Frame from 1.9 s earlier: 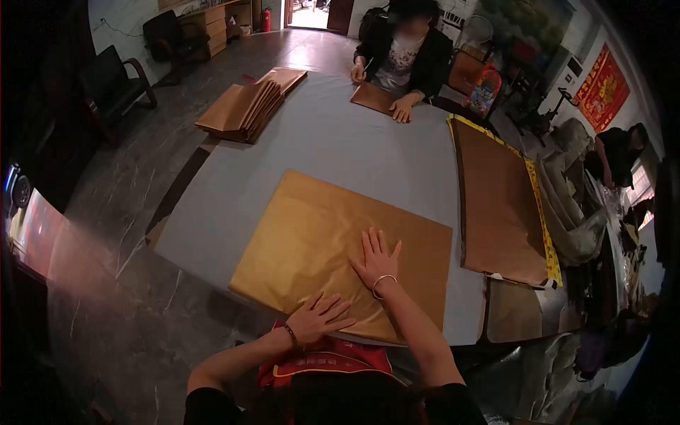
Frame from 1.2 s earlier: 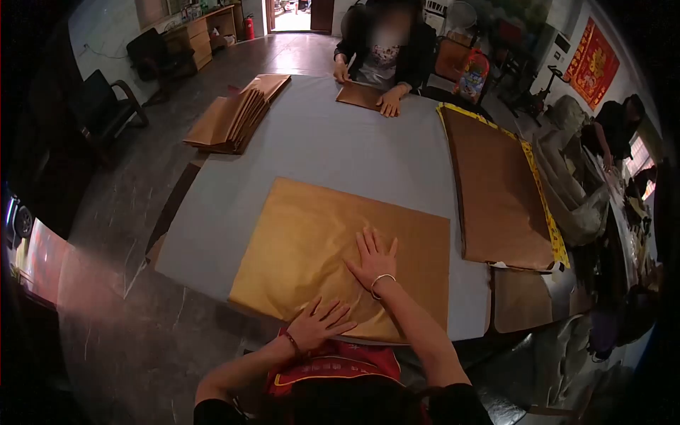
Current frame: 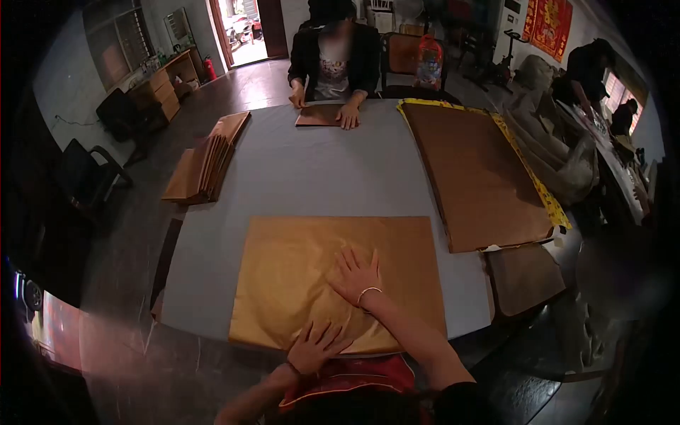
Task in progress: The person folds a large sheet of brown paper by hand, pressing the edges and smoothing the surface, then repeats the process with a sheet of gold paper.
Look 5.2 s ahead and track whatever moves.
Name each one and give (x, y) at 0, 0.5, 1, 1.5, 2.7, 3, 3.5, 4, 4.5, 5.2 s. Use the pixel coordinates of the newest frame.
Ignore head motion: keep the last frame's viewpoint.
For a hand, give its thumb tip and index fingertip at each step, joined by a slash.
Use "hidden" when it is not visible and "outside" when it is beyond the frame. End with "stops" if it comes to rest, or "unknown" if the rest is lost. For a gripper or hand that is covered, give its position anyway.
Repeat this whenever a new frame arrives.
left hand: (333, 352)/(349, 338) (332, 352)/(349, 339) (332, 352)/(349, 339) (334, 352)/(349, 339) (333, 354)/(350, 340) (331, 355)/(349, 342) (333, 352)/(350, 338) (331, 352)/(346, 335) (332, 313)/(348, 293) (318, 343)/(317, 320)

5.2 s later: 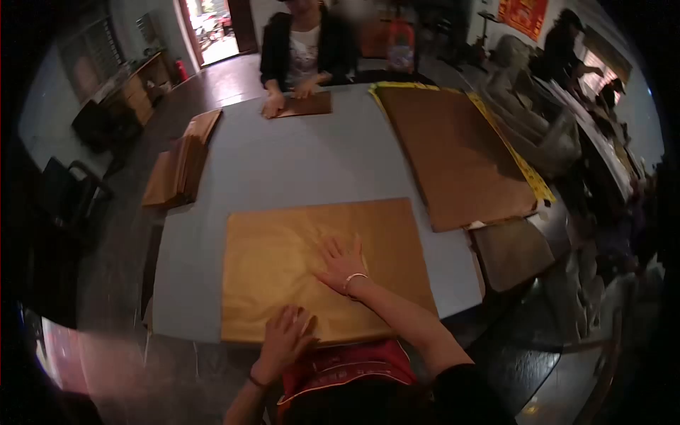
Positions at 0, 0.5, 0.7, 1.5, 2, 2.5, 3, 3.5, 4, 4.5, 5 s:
left hand: (309, 335)/(305, 312) (303, 285)/(301, 266) (294, 305)/(284, 282) (261, 352)/(249, 329) (273, 349)/(259, 325) (340, 344)/(350, 323) (280, 277)/(269, 256) (254, 224)/(238, 215) (252, 220)/(232, 210) (307, 256)/(298, 236) (308, 257)/(298, 237)
right hand: (314, 270)/(320, 242) (316, 273)/(320, 242) (314, 272)/(319, 240) (314, 269)/(319, 239) (316, 271)/(320, 240) (315, 269)/(320, 240) (315, 269)/(320, 241) (313, 269)/(319, 241) (314, 270)/(320, 240) (315, 269)/(320, 241) (362, 264)/(373, 237)

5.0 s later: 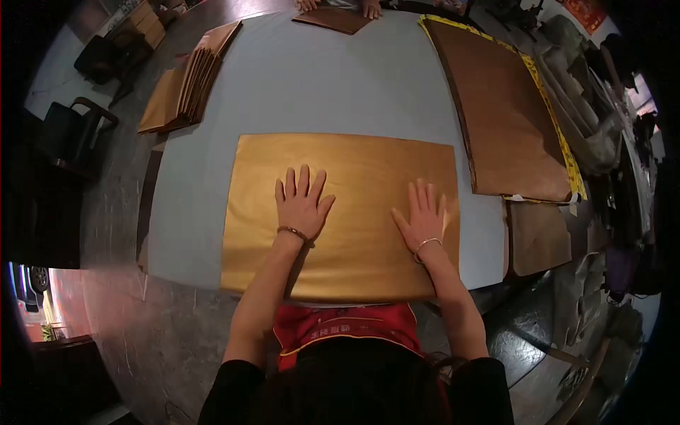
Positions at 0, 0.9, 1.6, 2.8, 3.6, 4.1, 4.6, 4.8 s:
right hand: (391, 214)/(409, 185) (383, 155)/(398, 134) (366, 274)/(372, 245) (326, 278)/(330, 244) (335, 284)/(337, 244) (324, 290)/(327, 243) (326, 285)/(329, 243) (344, 286)/(348, 246)

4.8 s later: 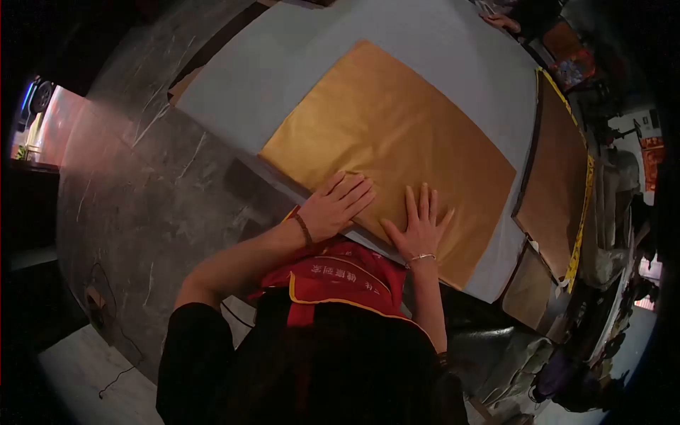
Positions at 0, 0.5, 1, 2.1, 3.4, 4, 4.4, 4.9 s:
large folded gold paper sheet: (391, 159) (391, 159) (391, 159) (404, 156) (407, 136) stops
left hand: (351, 222)/(372, 192) (349, 221)/(373, 194) (350, 219)/(373, 194) (357, 213)/(379, 198) (374, 209)/(387, 168) (371, 203)/(386, 169) (370, 204)/(385, 168) (368, 196)/(378, 161)
right hand: (384, 223)/(411, 189) (441, 255)/(468, 244) (362, 235)/(371, 210) (375, 235)/(374, 210) (378, 219)/(398, 190) (428, 246)/(458, 234) (455, 245)/(483, 245) (382, 192)/(395, 165)

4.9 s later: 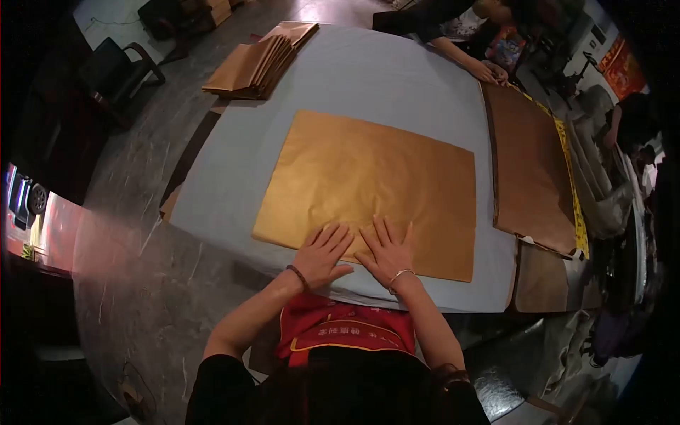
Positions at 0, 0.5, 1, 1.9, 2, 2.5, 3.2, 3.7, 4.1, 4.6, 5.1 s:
large folded gold paper sheet: (370, 192) (370, 192) (370, 192) (370, 193) (368, 195) (357, 203) (351, 199) (351, 196) (348, 196) stops
left hand: (346, 264)/(344, 231) (333, 240)/(323, 212) (289, 226)/(280, 203) (351, 266)/(377, 255) (347, 265)/(371, 253) (286, 245)/(300, 225) (339, 276)/(349, 264) (334, 281)/(354, 266) (338, 281)/(354, 265) stops
right hand: (358, 256)/(363, 229) (358, 256)/(362, 227) (377, 249)/(387, 219) (479, 263)/(483, 255) (471, 266)/(478, 257) (416, 291)/(420, 273) (394, 283)/(388, 273) (388, 211)/(395, 187) (431, 187)/(440, 168) (395, 243)/(398, 214) (394, 243)/(396, 214)

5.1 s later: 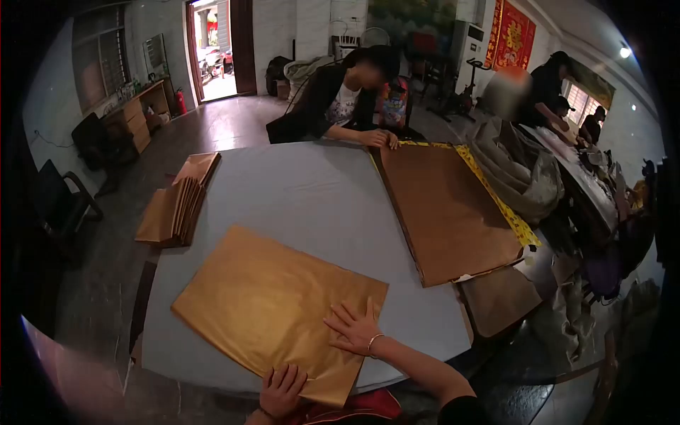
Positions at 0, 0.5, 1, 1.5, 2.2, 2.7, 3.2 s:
large folded gold paper sheet: (282, 310) (284, 312) (282, 315) (268, 324) (258, 319) (257, 312) (270, 312)
left hand: (299, 388)/(303, 373) (297, 389)/(302, 373) (295, 392)/(298, 371) (262, 377)/(245, 355) (192, 324)/(180, 309) (178, 297)/(171, 289) (194, 288)/(187, 290)
right hand: (332, 343)/(325, 319) (332, 343)/(327, 319) (332, 344)/(327, 320) (325, 348)/(317, 323) (297, 398)/(280, 377) stops

